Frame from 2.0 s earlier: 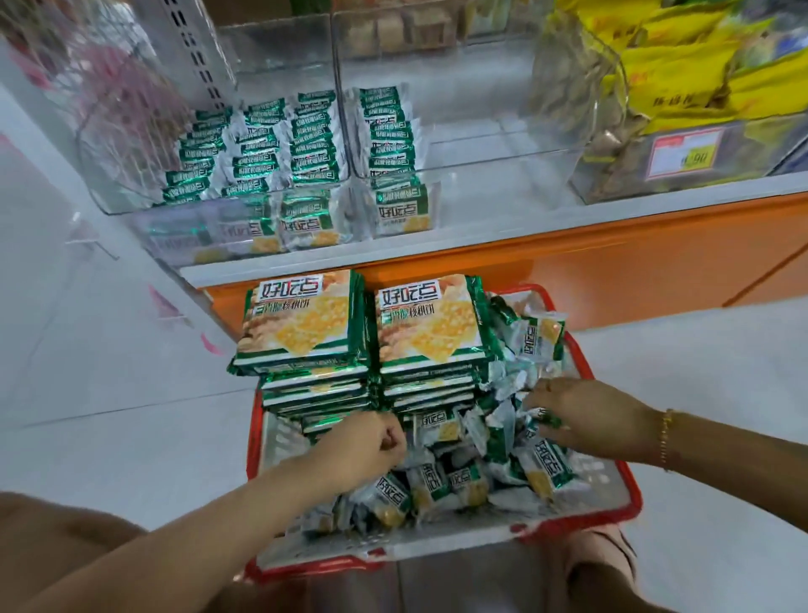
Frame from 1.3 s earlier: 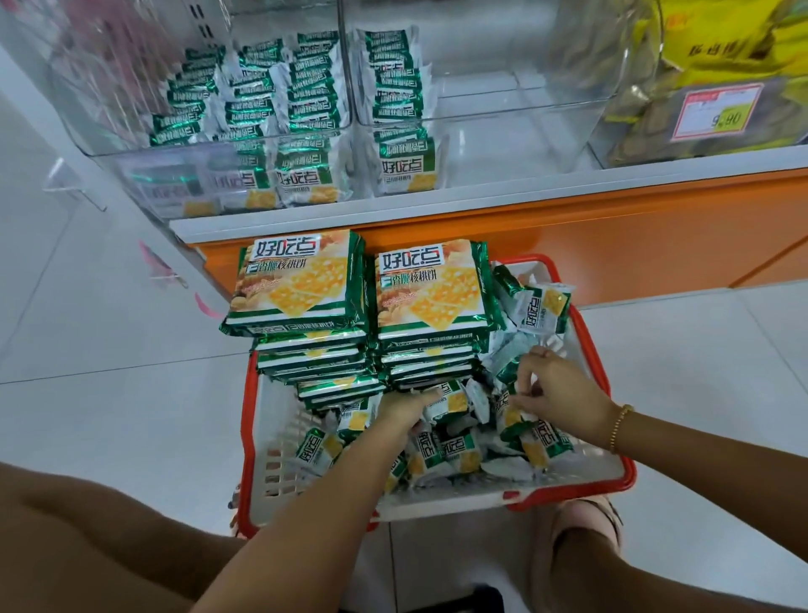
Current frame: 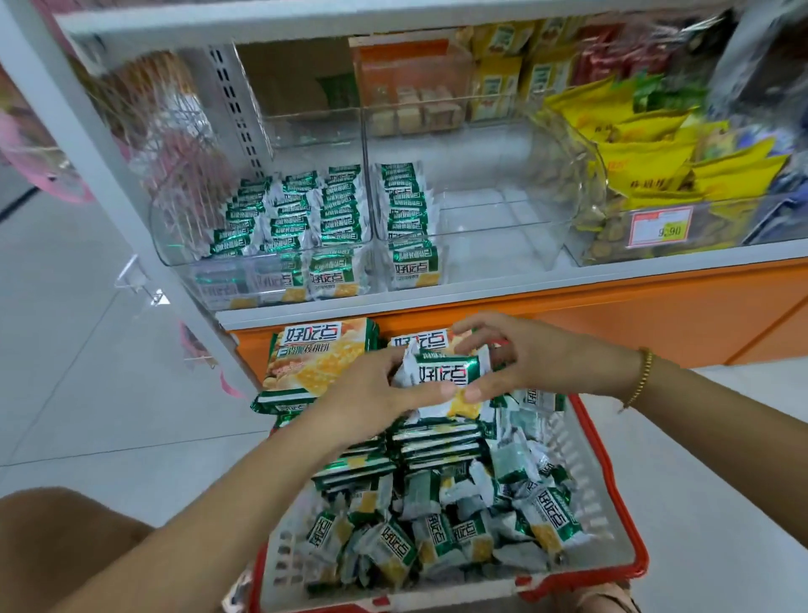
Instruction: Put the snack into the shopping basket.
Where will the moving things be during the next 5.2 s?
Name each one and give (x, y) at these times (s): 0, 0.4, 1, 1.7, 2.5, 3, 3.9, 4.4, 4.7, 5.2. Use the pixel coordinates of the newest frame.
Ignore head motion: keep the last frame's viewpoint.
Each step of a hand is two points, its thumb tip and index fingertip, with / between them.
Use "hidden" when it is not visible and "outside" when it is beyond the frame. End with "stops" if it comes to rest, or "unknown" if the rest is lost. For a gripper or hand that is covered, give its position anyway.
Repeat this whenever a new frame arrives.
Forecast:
small green-white biscuit packet: (447, 383) (458, 204) (456, 177) (443, 178) stops
small green-white biscuit packet: (417, 368) (434, 176) (451, 159) (440, 164) stops
small green-white biscuit packet: (540, 399) (540, 399) (540, 399) (540, 399) (540, 399) (536, 390) (512, 291) (457, 253) (436, 192) (459, 171)
small green-white biscuit packet: hidden hidden hidden hidden hidden hidden (459, 320) (423, 260) (410, 188) (453, 157)
left hand: (459, 385)/(443, 366) (406, 184)/(400, 189) (373, 198)/(369, 167) (383, 203)/(364, 167) (516, 447)/(516, 458) (535, 460)/(500, 466) (473, 337)/(477, 338) (458, 246)/(455, 261) (416, 186)/(418, 216) (377, 219)/(367, 193)
right hand: (462, 395)/(444, 336) (453, 217)/(451, 206) (448, 186)/(463, 162) (461, 170)/(456, 149) (544, 375)/(552, 351) (544, 390)/(548, 367) (516, 290)/(499, 287) (462, 260)/(469, 263) (441, 202)/(428, 206) (460, 188)/(464, 172)

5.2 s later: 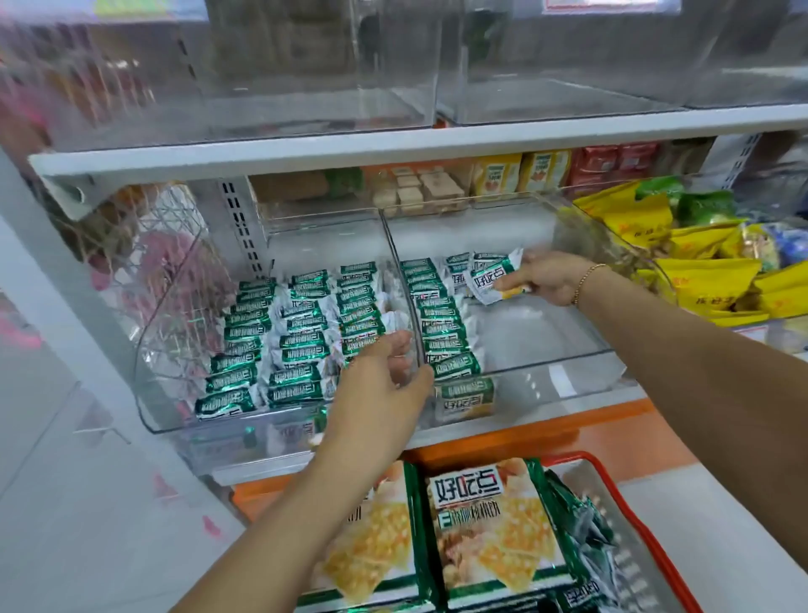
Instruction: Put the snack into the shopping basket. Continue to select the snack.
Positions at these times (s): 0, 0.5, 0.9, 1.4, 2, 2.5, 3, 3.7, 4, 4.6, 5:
small green-white biscuit packet: (496, 278) (480, 294) (477, 296) (476, 298) (476, 298) (476, 298) (476, 298) (476, 298) (476, 298) (476, 298) hidden
small green-white biscuit packet: (486, 262) (476, 275) (472, 278) (473, 279) (473, 279) (473, 279) (473, 279) (473, 279) (473, 279) (473, 279) hidden
small green-white biscuit packet: outside outside outside outside outside outside outside outside (593, 548) (535, 375) (509, 296)
small green-white biscuit packet: hidden hidden hidden hidden hidden outside outside outside (554, 599) (514, 350) (502, 276)
left hand: (425, 357)/(407, 320) (422, 361)/(411, 317) (422, 357)/(407, 314) (567, 515)/(535, 558) outside outside outside outside/(560, 589) (538, 501)/(547, 515) (557, 378)/(501, 348) (482, 389)/(484, 371)
right hand: (495, 293)/(500, 278) (478, 308)/(493, 289) (473, 306)/(487, 284) (568, 414)/(622, 419) outside outside outside/(596, 562) outside (627, 562)/(577, 511) (552, 408)/(511, 347) (509, 314)/(513, 281)

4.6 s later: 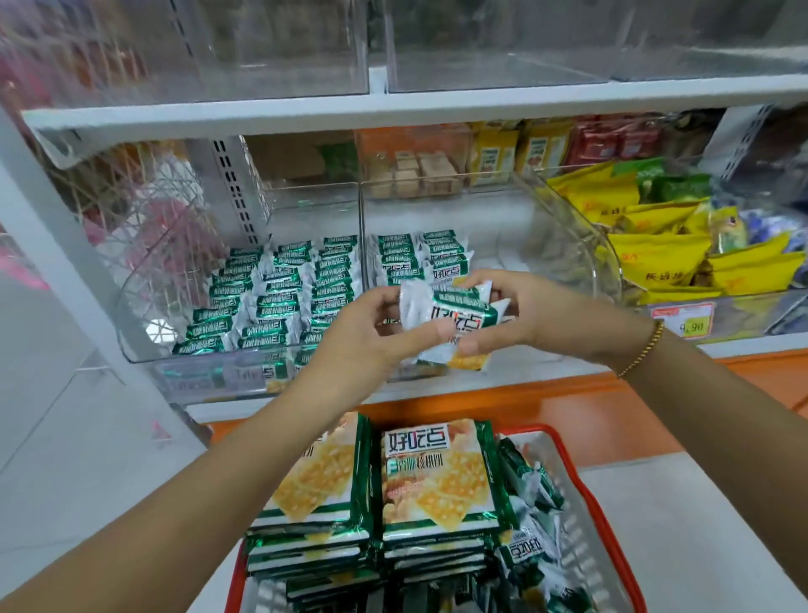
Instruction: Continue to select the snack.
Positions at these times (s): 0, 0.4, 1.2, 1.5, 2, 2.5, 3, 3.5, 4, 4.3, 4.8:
small green-white biscuit packet: (457, 326) (472, 268) (455, 298) (457, 297) (457, 297) (457, 297) (457, 297) (457, 297) (457, 297) (457, 297) hidden
small green-white biscuit packet: (436, 301) (465, 248) (454, 274) (454, 274) (454, 274) (454, 274) (454, 274) (454, 274) (454, 274) (454, 274) hidden
small green-white biscuit packet: hidden hidden hidden hidden hidden (552, 585) outside outside (435, 442) (436, 393) (452, 291)
small green-white biscuit packet: hidden hidden hidden hidden outside outside outside outside (396, 465) (390, 394) (408, 276)
left hand: (463, 322)/(432, 302) (419, 342)/(425, 328) (407, 361)/(407, 352) (430, 516)/(392, 534) outside outside outside (502, 605)/(507, 581) (437, 437)/(402, 409) (435, 421)/(418, 364) (444, 304)/(405, 256)
right hand: (460, 350)/(441, 302) (467, 284)/(478, 255) (464, 280)/(473, 257) (501, 367)/(534, 371) (553, 579)/(566, 559) (574, 568)/(586, 582) (548, 608)/outside (494, 602)/(504, 607) (417, 519)/(404, 394) (428, 442)/(392, 344) (447, 318)/(432, 297)

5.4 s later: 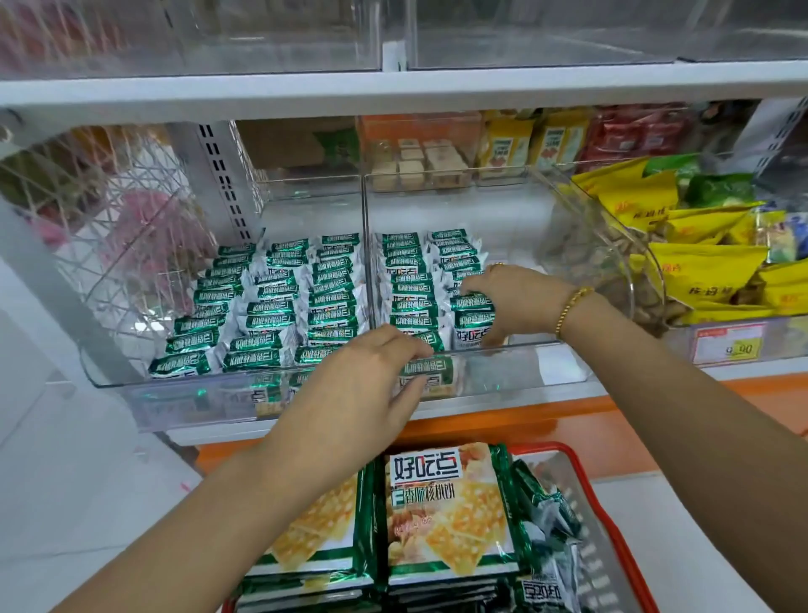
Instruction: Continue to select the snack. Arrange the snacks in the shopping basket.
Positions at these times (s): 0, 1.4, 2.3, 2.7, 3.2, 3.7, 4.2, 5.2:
small green-white biscuit packet: hidden outside outside (532, 518) (491, 450) (508, 309) (546, 275) (500, 364)
small green-white biscuit packet: hidden hidden outside (482, 600) (454, 475) (491, 347) (549, 249) (496, 337)
left hand: (432, 364)/(443, 332) outside outside outside/(478, 605) (449, 443)/(482, 444) (491, 290)/(515, 316) (482, 331)/(483, 311) (470, 328)/(473, 312)
right hand: (478, 341)/(458, 289) outside outside/(561, 592) (577, 556)/(526, 543) (540, 494)/(535, 477) (514, 324)/(488, 321) (556, 306)/(536, 251) (501, 340)/(508, 324)

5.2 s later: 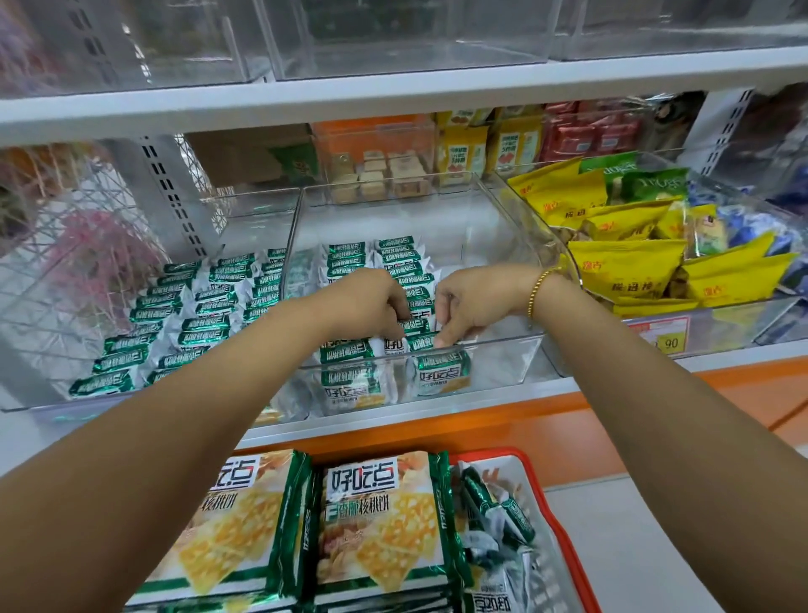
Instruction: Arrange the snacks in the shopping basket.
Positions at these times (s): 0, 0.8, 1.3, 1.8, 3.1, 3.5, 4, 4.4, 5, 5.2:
small green-white biscuit packet: (438, 369) (420, 372) stops
small green-white biscuit packet: (431, 343) (413, 342) stops
small green-white biscuit packet: (494, 604) (494, 604) (494, 604) (486, 605) (512, 552) (459, 573) (405, 520) (426, 311) (449, 205) (446, 226)
small green-white biscuit packet: hidden hidden hidden outside outside outside (360, 546) (395, 309) (439, 196) (438, 215)
left hand: (404, 334)/(409, 318) (406, 313)/(410, 315) (430, 579)/outside outside outside outside/(369, 541) (439, 568)/(428, 530) (442, 315)/(402, 304) (450, 228)/(452, 186) (436, 242)/(452, 212)
right hand: (434, 345)/(441, 329) (412, 345)/(434, 353) (486, 496)/(556, 513) outside/(489, 551) (499, 536)/(488, 526) (456, 566)/(421, 539) (410, 500)/(413, 483) (461, 330)/(470, 331) (513, 234)/(505, 218) (517, 239)/(501, 224)

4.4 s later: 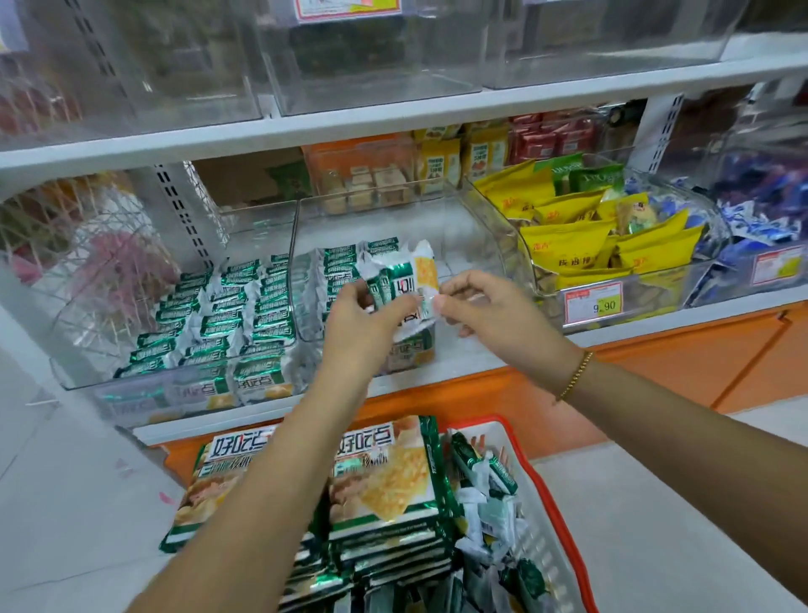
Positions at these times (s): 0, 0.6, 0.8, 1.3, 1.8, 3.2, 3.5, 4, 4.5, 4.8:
small green-white biscuit packet: (404, 286) (425, 207) (424, 225) (432, 252) (425, 254) stops
small green-white biscuit packet: (380, 286) (415, 200) (416, 216) (429, 237) (422, 239) stops
small green-white biscuit packet: hidden hidden hidden hidden hidden (481, 464) (487, 495) (417, 580) (355, 513) (369, 499)
small green-white biscuit packet: hidden hidden hidden hidden hidden (388, 607) (395, 607) outside (316, 533) (302, 503)
left hand: (417, 288)/(387, 284) (427, 226)/(426, 191) (416, 240)/(428, 214) (426, 249)/(422, 228) (420, 316)/(396, 357) outside outside/(375, 603) (406, 593)/(405, 595) (344, 558)/(337, 543) (317, 514)/(318, 506)
right hand: (432, 297)/(439, 298) (474, 225)/(468, 213) (479, 230)/(466, 219) (473, 226)/(465, 217) (471, 370)/(481, 353) (498, 504)/(499, 478) (507, 518)/(515, 522) (436, 582)/(406, 541) (378, 575)/(352, 508) (373, 544)/(370, 473)

